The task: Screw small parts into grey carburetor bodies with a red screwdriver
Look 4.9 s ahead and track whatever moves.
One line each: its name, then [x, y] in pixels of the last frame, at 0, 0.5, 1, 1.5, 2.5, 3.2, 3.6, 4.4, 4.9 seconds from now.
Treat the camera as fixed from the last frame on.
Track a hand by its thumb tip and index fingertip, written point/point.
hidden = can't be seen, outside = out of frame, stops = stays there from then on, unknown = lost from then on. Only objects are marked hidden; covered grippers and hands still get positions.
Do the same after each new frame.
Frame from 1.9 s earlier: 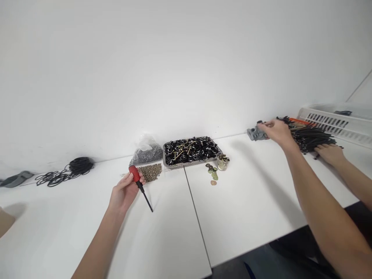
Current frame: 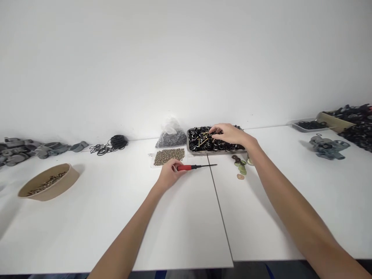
brass shaft with black lever: hidden hidden [210, 137] [183, 157] [180, 162] [183, 164] [186, 163] [166, 160] [164, 169]
left hand: [186, 169]/[183, 166] [182, 169]/[180, 167] [182, 168]/[179, 166] [182, 159]/[180, 159] [177, 158]/[173, 156] [180, 159]/[177, 159] [187, 164]/[182, 161] [166, 158]/[163, 157] [167, 167]/[164, 166]
right hand: [213, 136]/[209, 134] [217, 139]/[208, 139] [215, 137]/[210, 139] [183, 161]/[180, 162] [215, 147]/[209, 147] [192, 166]/[188, 167] [188, 160]/[186, 160] [205, 145]/[199, 142] [205, 145]/[199, 143]

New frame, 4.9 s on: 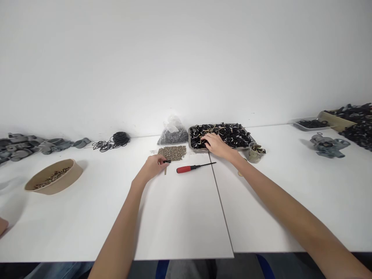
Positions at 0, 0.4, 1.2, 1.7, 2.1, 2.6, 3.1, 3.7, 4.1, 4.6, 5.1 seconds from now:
brass shaft with black lever: [166, 165] [166, 164] [179, 159] [176, 165] [176, 165] [176, 162] [178, 157] [175, 164] [185, 161] [184, 157] [193, 158]
left hand: [169, 163]/[166, 163] [169, 163]/[168, 162] [188, 163]/[187, 158] [183, 157]/[178, 160] [182, 157]/[178, 160] [183, 157]/[179, 160] [183, 158]/[180, 161] [181, 156]/[180, 157] [185, 163]/[186, 163] [181, 155]/[179, 152] [176, 155]/[177, 154]
right hand: [206, 143]/[201, 141] [207, 143]/[202, 142] [178, 159]/[179, 159] [209, 138]/[207, 136] [203, 144]/[200, 143] [207, 141]/[205, 142] [215, 138]/[211, 137] [199, 150]/[194, 148] [191, 162]/[185, 162] [185, 157]/[182, 152] [197, 158]/[192, 159]

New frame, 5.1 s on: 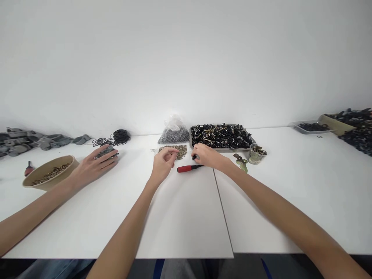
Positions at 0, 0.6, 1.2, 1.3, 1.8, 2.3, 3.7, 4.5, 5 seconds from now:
grey carburetor body: [106, 153] [106, 153] [106, 153] [106, 153] [106, 153] [106, 153] [106, 153] [108, 148] [127, 153]
brass shaft with black lever: hidden hidden [207, 140] [208, 140] [179, 154] [179, 158] [174, 160] [166, 164] [166, 164]
brass shaft with black lever: hidden hidden hidden hidden hidden [214, 143] [180, 160] [207, 172] [212, 164]
left hand: [177, 153]/[178, 153] [177, 155]/[178, 154] [176, 155]/[178, 154] [177, 155]/[178, 154] [181, 152]/[180, 152] [179, 151]/[174, 151] [178, 151]/[176, 156] [121, 149]/[111, 141] [132, 155]/[122, 147]
right hand: [198, 158]/[193, 158] [212, 161]/[208, 163] [208, 141]/[211, 141] [209, 140]/[212, 142] [182, 153]/[184, 158] [220, 146]/[213, 144] [177, 155]/[178, 161] [207, 167]/[208, 173] [210, 160]/[212, 166]

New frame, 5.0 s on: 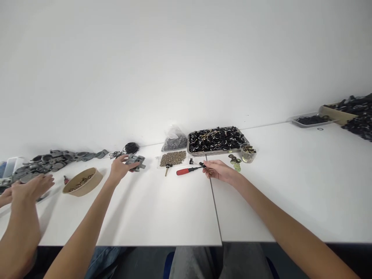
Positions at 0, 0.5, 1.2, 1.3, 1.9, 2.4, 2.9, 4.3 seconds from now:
grey carburetor body: [135, 163] [207, 181] [205, 184] [205, 185] [203, 190] [203, 190] [203, 190] [202, 180]
brass shaft with black lever: [204, 166] [208, 162] [209, 161] [207, 163] [192, 165] [190, 168] [191, 167] [189, 169]
left hand: [139, 164]/[131, 158] [207, 186]/[206, 173] [198, 186]/[204, 172] [195, 185]/[202, 172] [192, 172]/[190, 162] [193, 171]/[190, 167] [194, 171]/[192, 165] [187, 163]/[185, 166]
right hand: [202, 163]/[205, 168] [207, 157]/[209, 163] [208, 156]/[211, 162] [206, 157]/[209, 164] [189, 160]/[195, 166] [192, 172]/[191, 168] [192, 173]/[192, 162] [200, 165]/[198, 168]

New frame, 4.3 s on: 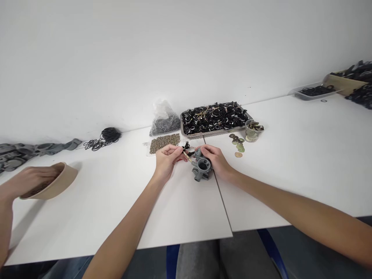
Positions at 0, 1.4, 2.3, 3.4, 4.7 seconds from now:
red-handled screwdriver: [189, 153] [189, 153] [189, 153] [190, 154] [151, 140]
grey carburetor body: [202, 166] [202, 164] [202, 164] [204, 182] [204, 181]
brass shaft with black lever: [185, 154] [194, 160] [193, 160] [195, 185] [195, 187]
left hand: [183, 148]/[180, 151] [192, 161]/[191, 160] [190, 161]/[191, 159] [186, 159]/[185, 155] [147, 134]/[146, 140]
right hand: [200, 148]/[196, 152] [200, 147]/[197, 150] [200, 147]/[198, 151] [189, 167]/[186, 171] [239, 158]/[240, 156]

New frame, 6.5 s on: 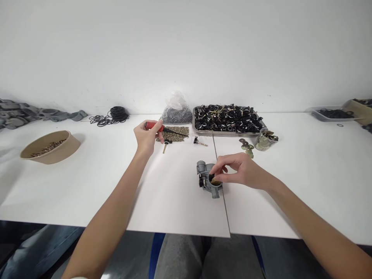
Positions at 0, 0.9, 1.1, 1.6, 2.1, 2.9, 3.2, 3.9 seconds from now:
red-handled screwdriver: [163, 129] [173, 130] [183, 137] [189, 141] [191, 143] [205, 122] [200, 123] [198, 122]
left hand: [163, 121]/[159, 126] [170, 121]/[166, 126] [181, 127]/[177, 132] [188, 132]/[184, 136] [191, 134]/[185, 139] [229, 120]/[211, 121] [215, 125]/[203, 119] [213, 124]/[201, 119]
right hand: [216, 179]/[211, 175] [214, 158]/[211, 153] [213, 156]/[212, 150] [211, 158]/[213, 157] [212, 161]/[216, 161] [219, 182]/[208, 161] [211, 193]/[201, 170] [211, 189]/[204, 175]

